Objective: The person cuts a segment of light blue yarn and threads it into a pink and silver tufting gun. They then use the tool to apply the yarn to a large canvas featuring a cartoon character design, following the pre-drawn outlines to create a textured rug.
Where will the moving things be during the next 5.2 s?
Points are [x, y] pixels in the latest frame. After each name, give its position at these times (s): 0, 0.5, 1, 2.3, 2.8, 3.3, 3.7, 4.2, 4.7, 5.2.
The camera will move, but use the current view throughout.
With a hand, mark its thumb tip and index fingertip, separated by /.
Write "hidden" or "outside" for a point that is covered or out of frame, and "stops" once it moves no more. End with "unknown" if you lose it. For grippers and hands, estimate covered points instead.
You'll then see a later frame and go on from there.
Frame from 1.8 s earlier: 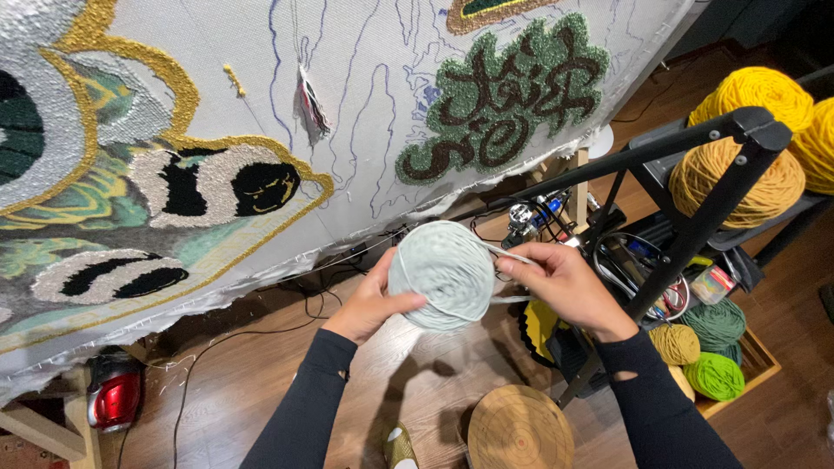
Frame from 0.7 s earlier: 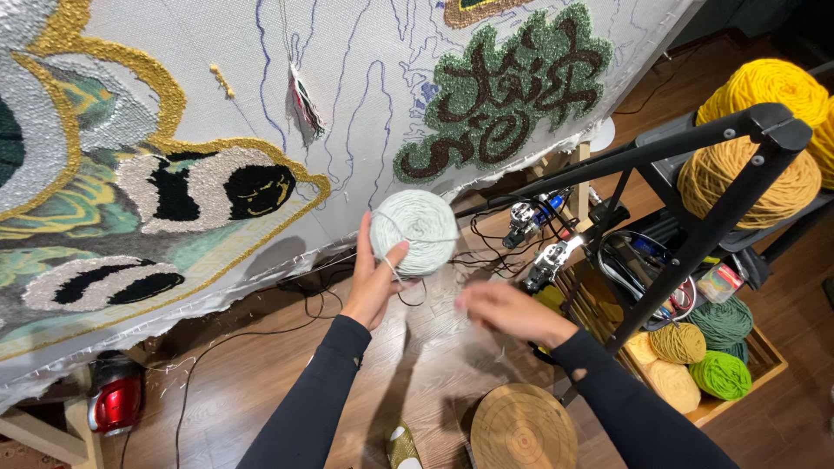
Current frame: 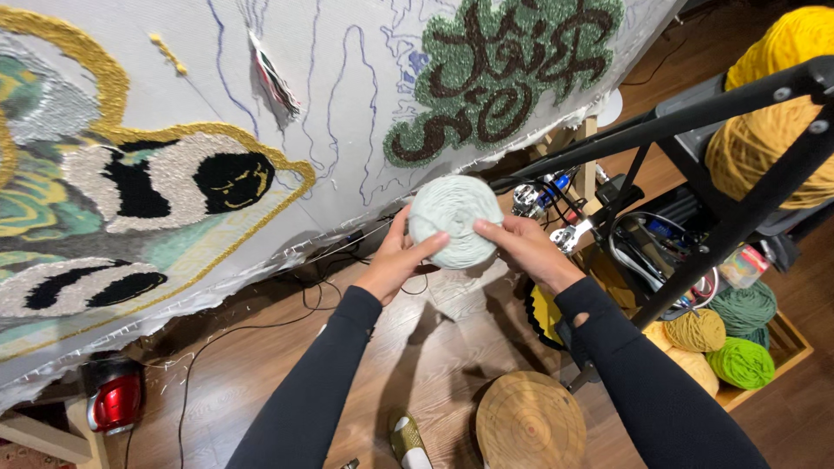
light blue yarn ball: [456, 221] [451, 280] [451, 341] [435, 344] stops
left hand: [441, 239]/[419, 203] [438, 286]/[429, 271] [448, 341]/[433, 332] [315, 206]/[337, 222] [502, 285]/[511, 239] [485, 257]/[488, 273] [490, 297]/[492, 266] [533, 264]/[532, 260] [534, 255]/[536, 251] [541, 274]/[540, 269]
right hand: [481, 226]/[476, 233] [476, 306]/[478, 314] [494, 295]/[493, 304] [552, 241]/[553, 225] [560, 271]/[525, 250] [558, 276]/[541, 273] [546, 274]/[539, 267] [566, 264]/[553, 255] [576, 262]/[565, 240] [560, 275]/[549, 266]

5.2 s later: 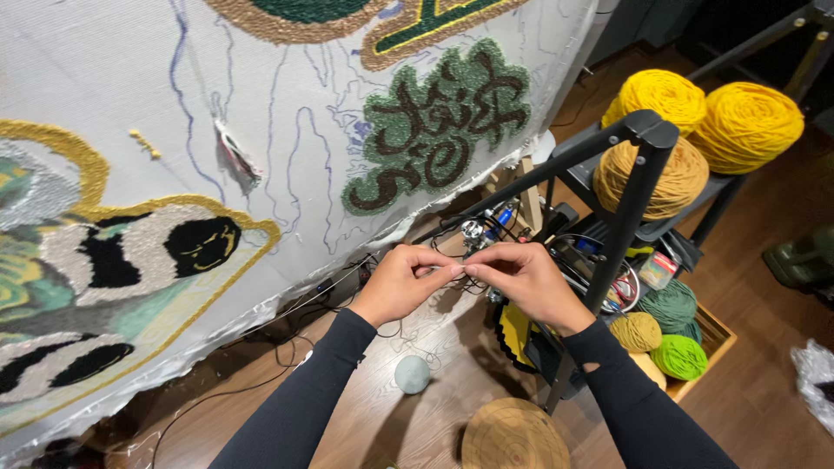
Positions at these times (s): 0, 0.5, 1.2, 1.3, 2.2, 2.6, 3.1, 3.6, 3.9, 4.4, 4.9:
small black thread snips: hidden hidden hidden hidden [626, 338] [459, 309] [398, 296] [386, 299] [399, 293] [669, 296] hidden
left hand: [457, 272]/[459, 268] [524, 284]/[519, 281] [527, 254]/[526, 257] [520, 248]/[520, 255] [444, 254]/[448, 240] [394, 279]/[410, 254] [368, 303]/[386, 268] [362, 312]/[383, 269] [367, 311]/[384, 261] [427, 289]/[431, 236] [482, 304]/[487, 253]
right hand: [472, 269]/[464, 264] [537, 276]/[526, 300] [639, 270]/[642, 267] [627, 268]/[628, 258] [610, 336]/[601, 322] [452, 292]/[445, 317] [404, 288]/[411, 321] [394, 294]/[403, 322] [410, 290]/[409, 318] [674, 292]/[653, 288] [656, 281]/[659, 282]

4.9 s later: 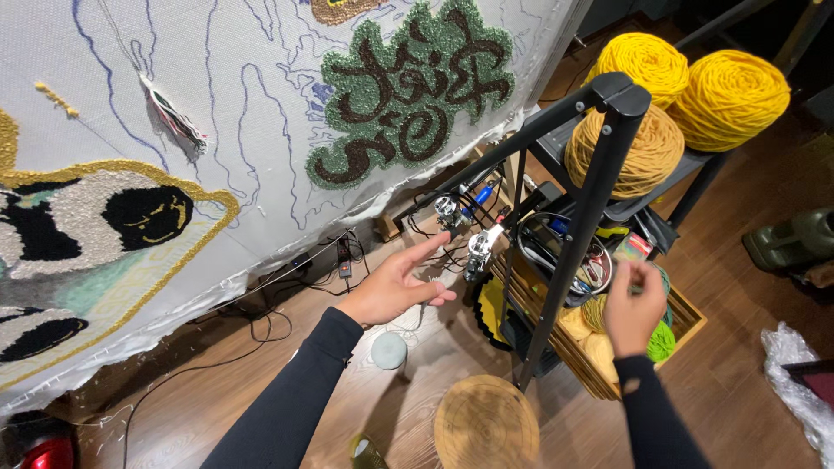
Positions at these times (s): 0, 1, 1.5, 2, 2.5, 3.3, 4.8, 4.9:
left hand: [437, 286]/[446, 232] [314, 363]/[292, 307] [288, 335]/[270, 289] [338, 320]/[350, 284] [412, 312]/[407, 293] [462, 270]/[460, 272] [478, 291]/[478, 285] [473, 285]/[474, 278]
right hand: [623, 264]/[627, 265] [335, 280]/[339, 276] [286, 302]/[271, 288] [352, 325]/[344, 322] [427, 301]/[420, 305] [478, 273]/[473, 262] [497, 276]/[494, 273] [495, 274]/[492, 269]

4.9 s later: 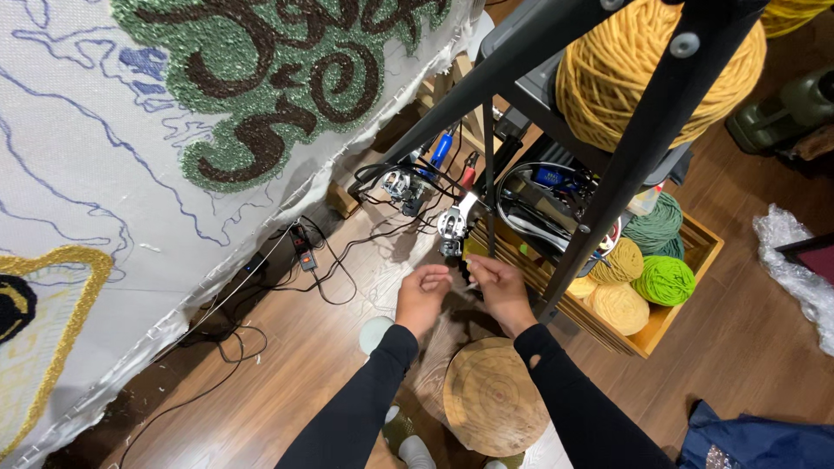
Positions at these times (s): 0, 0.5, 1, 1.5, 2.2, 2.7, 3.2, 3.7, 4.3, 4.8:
left hand: [447, 282]/[447, 272] [440, 266]/[438, 257] [446, 261]/[443, 250] [446, 259]/[445, 247] [448, 257]/[446, 247] [448, 252]/[448, 240] [447, 250]/[447, 248] [436, 250]/[437, 245] [411, 254]/[410, 249] [316, 248]/[312, 242]
right hand: [473, 265]/[466, 257] [472, 256]/[466, 249] [467, 251]/[458, 245] [466, 254]/[458, 247] [464, 249]/[458, 242] [459, 248]/[456, 236] [458, 254]/[457, 241] [453, 259]/[461, 237] [441, 268]/[443, 259] [403, 257]/[412, 249]

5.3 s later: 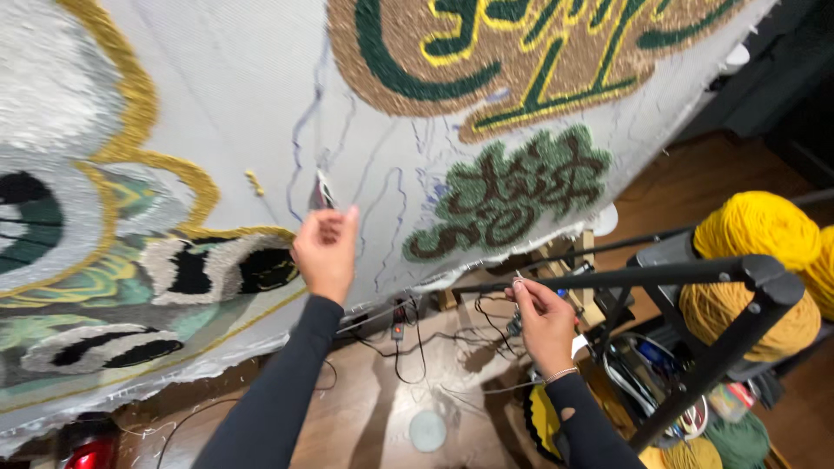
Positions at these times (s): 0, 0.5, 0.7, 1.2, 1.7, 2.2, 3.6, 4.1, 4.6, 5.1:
wire threader with yarn tassel: [322, 193] [322, 193] [329, 195] [349, 202] [441, 292] [511, 361] hidden hidden hidden hidden
left hand: [353, 212]/[343, 220] [314, 128]/[307, 132] [307, 111]/[302, 118] [426, 220]/[418, 222] [551, 360]/[548, 361] [562, 364]/[540, 349] [562, 327]/[568, 325] [563, 332]/[565, 332] stops
right hand: [519, 288]/[515, 280] [529, 290]/[523, 284] [536, 301]/[533, 292] [579, 316]/[572, 307] [592, 357]/[582, 346] [605, 385]/[598, 375] [576, 367]/[570, 361] [569, 365]/[564, 361] [569, 356]/[570, 354] [560, 361]/[557, 359]

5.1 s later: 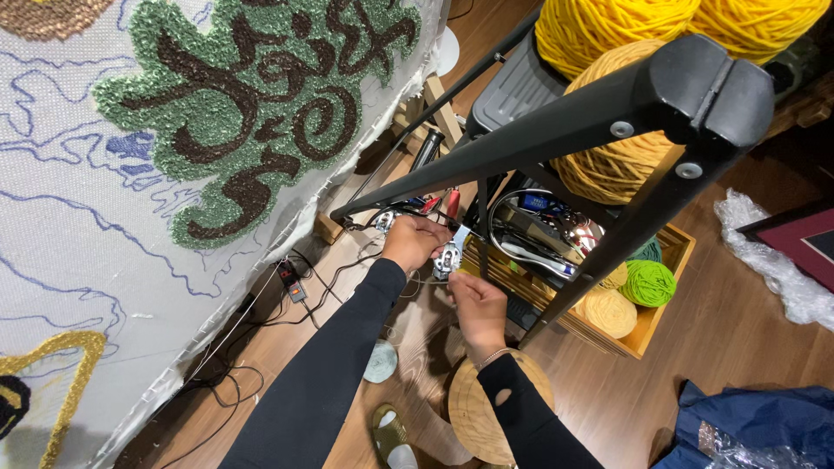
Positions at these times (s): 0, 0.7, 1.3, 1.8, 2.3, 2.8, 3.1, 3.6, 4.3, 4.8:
left hand: [449, 236]/[448, 235] [449, 234]/[452, 234] [452, 241]/[454, 237] [449, 243]/[446, 240] [435, 243]/[437, 242] [442, 300]/[448, 294] [444, 316]/[450, 310] [445, 319]/[444, 312] stops
right hand: [453, 278]/[450, 274] [452, 273]/[445, 271] [450, 270]/[447, 271] [449, 272]/[445, 270] [447, 288]/[442, 286] [454, 315]/[445, 309] [456, 313]/[451, 307] [455, 315]/[457, 308] [460, 317]/[459, 307] [463, 320]/[456, 311]

